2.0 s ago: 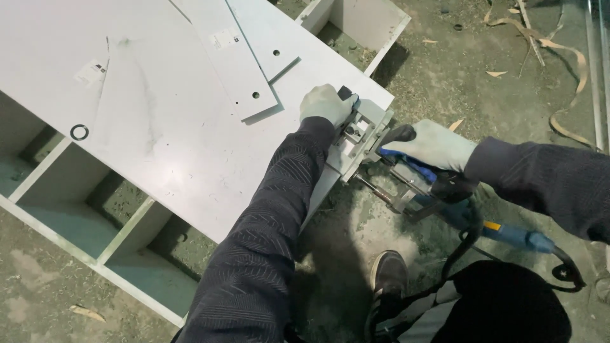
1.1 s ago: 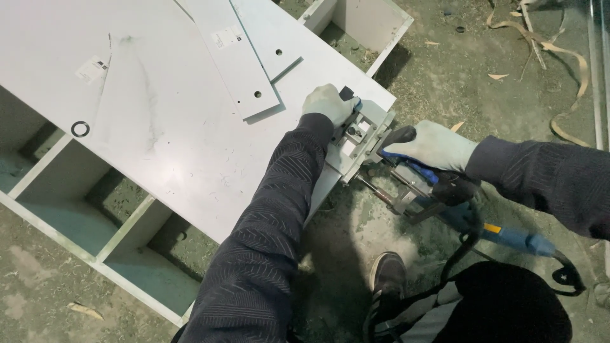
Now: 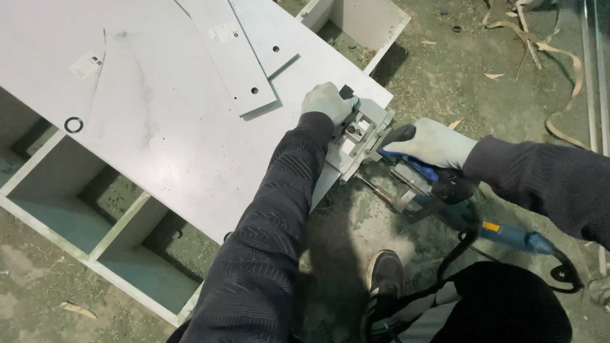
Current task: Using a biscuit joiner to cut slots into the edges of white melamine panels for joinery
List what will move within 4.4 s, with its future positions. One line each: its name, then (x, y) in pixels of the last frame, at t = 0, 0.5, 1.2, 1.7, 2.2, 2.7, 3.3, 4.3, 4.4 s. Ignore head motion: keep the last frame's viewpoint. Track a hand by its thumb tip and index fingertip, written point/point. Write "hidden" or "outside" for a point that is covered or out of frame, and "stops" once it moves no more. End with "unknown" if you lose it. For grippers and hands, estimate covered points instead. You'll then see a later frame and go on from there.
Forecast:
blue and silver corded joiner tool: (410, 180) (417, 194) (457, 211) (410, 218) (389, 211) (387, 224) (384, 225) (387, 218) (384, 218)
narrow white panel with drilled holes: (338, 152) (321, 174) (342, 138) (354, 126) (347, 123) stops
left hand: (355, 100)/(338, 103) (351, 139)/(312, 91) (318, 198)/(317, 159) (311, 154)/(296, 118) (332, 123)/(315, 125) (330, 127)/(313, 128) (328, 122)/(314, 129) (335, 119)/(319, 126) (336, 119)/(317, 127)
right hand: (376, 152)/(403, 164) (383, 150)/(414, 168) (461, 180)/(480, 197) (393, 194)/(401, 201) (367, 193)/(387, 205) (362, 202)/(380, 215) (360, 210)/(378, 220) (351, 195)/(361, 194) (350, 191)/(364, 198)

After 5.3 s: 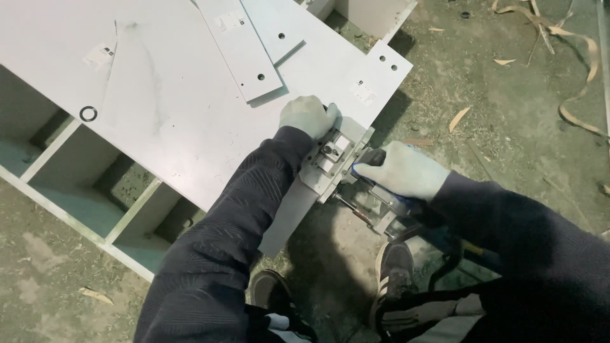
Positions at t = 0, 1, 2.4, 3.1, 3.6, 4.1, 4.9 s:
blue and silver corded joiner tool: (385, 200) (386, 197) (377, 192) (393, 204) (432, 198) (472, 183) (439, 197)
narrow white panel with drilled holes: (354, 106) (354, 106) (354, 106) (354, 106) (353, 105) (349, 120) (259, 216)
left hand: (334, 108)/(320, 121) (333, 116)/(311, 125) (329, 114)/(314, 123) (344, 117)/(316, 124) (326, 83)/(311, 84) (338, 179)/(326, 122) (299, 195)/(242, 171)
right hand: (355, 170)/(376, 186) (354, 169)/(377, 183) (346, 173)/(376, 180) (361, 177)/(373, 177) (418, 164)/(429, 174) (476, 147)/(483, 158) (432, 178)/(443, 193)

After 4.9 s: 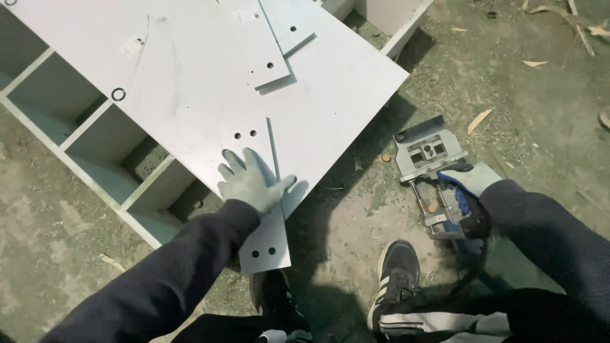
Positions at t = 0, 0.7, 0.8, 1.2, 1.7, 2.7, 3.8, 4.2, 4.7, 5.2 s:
blue and silver corded joiner tool: (444, 193) (487, 156) (474, 157) (430, 156) (420, 150) (413, 151) (414, 149) (410, 158) (408, 160) (402, 155)
narrow white panel with drilled holes: (257, 195) (315, 145) (315, 145) (322, 135) (330, 132) (340, 129) stops
left hand: (294, 176)/(243, 150) (354, 153)/(349, 111) (348, 151)/(335, 112) (340, 159)/(318, 115) (335, 169)/(309, 123) (352, 72)/(341, 76) (362, 76)/(341, 83) (344, 93)/(333, 93) stops
right hand: (437, 173)/(448, 189) (494, 125)/(495, 119) (475, 123)/(482, 123) (412, 129)/(431, 126) (415, 120)/(420, 126) (384, 125)/(407, 121) (386, 119)/(411, 120) (382, 129)/(402, 129) (381, 132)/(401, 132) (381, 138)/(399, 141)

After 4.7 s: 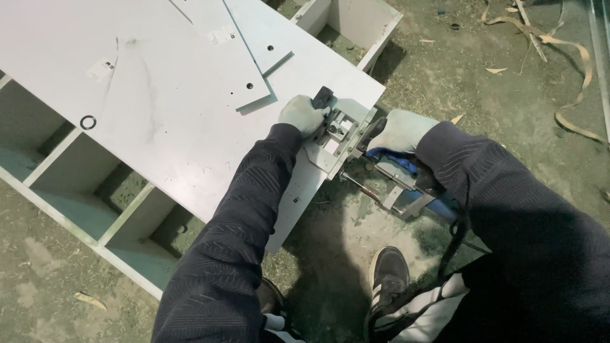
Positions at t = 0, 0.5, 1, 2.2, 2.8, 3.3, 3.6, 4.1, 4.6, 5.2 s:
blue and silver corded joiner tool: (393, 175) (386, 170) (396, 174) (395, 173) (418, 163) (397, 183) (391, 184) (383, 194) (377, 206) (376, 207)
narrow white panel with drilled holes: (324, 151) (324, 151) (324, 151) (321, 150) (329, 126) (334, 114) stops
left hand: (323, 111)/(316, 111) (322, 112)/(316, 113) (325, 112)/(318, 113) (310, 207)/(294, 170) (316, 174)/(293, 123) (296, 173)/(290, 128) (295, 167)/(295, 124) (307, 141)/(297, 138) (315, 121)/(298, 134) (316, 119)/(299, 132)
right hand: (366, 152)/(384, 150) (366, 157)/(383, 159) (366, 151)/(387, 147) (372, 145)/(386, 141) (401, 137)/(420, 130) (375, 155)/(391, 147) (365, 159)/(384, 150) (352, 174)/(375, 166) (348, 187)/(369, 179) (350, 180)/(369, 176)

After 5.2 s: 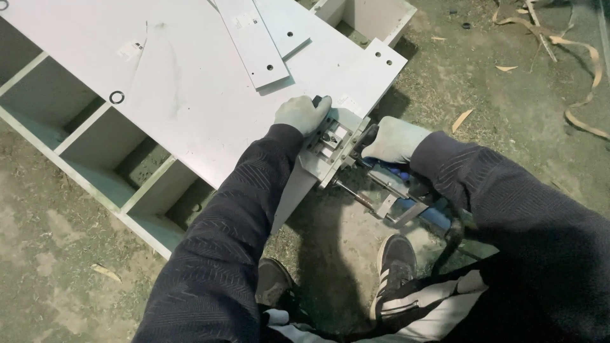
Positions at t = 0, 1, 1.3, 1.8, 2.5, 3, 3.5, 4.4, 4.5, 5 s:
blue and silver corded joiner tool: (385, 183) (380, 185) (378, 190) (378, 186) (387, 172) (388, 166) (385, 175) (387, 172) (387, 172) (379, 168)
left hand: (330, 99)/(313, 114) (327, 98)/(315, 113) (325, 100)/(315, 113) (329, 98)/(316, 106) (352, 78)/(333, 87) (348, 76)/(332, 90) (342, 85)/(330, 95) (338, 99)/(325, 104) stops
right hand: (362, 154)/(380, 153) (355, 158)/(373, 164) (352, 162)/(372, 170) (351, 162)/(371, 168) (364, 147)/(387, 146) (359, 140)/(381, 146) (363, 147)/(384, 151) (360, 148)/(376, 154) (358, 149)/(377, 156) (362, 145)/(381, 154)

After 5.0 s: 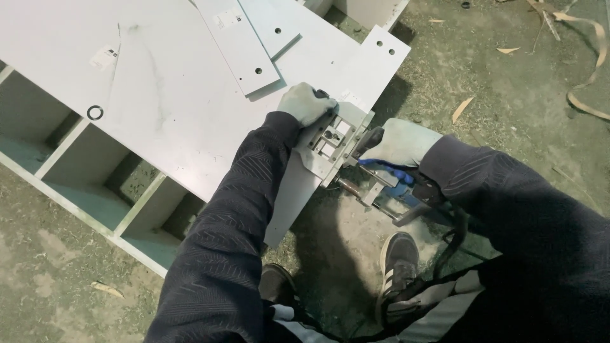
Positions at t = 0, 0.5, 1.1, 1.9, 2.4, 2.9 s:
blue and silver corded joiner tool: (381, 179) (389, 185) (417, 183) (498, 187) (485, 172) (473, 168)
narrow white panel with drilled holes: (352, 93) (352, 93) (349, 99) (306, 27) (222, 32) (237, 18)
left hand: (337, 104)/(321, 106) (342, 105)/(322, 108) (303, 83)/(294, 96) (316, 99)/(281, 65) (264, 65)/(218, 61) (261, 47)/(225, 59)
right hand: (363, 159)/(383, 167) (363, 169)/(381, 172) (410, 151)/(399, 148) (501, 164)/(517, 174) (485, 158)/(492, 167) (476, 146)/(483, 157)

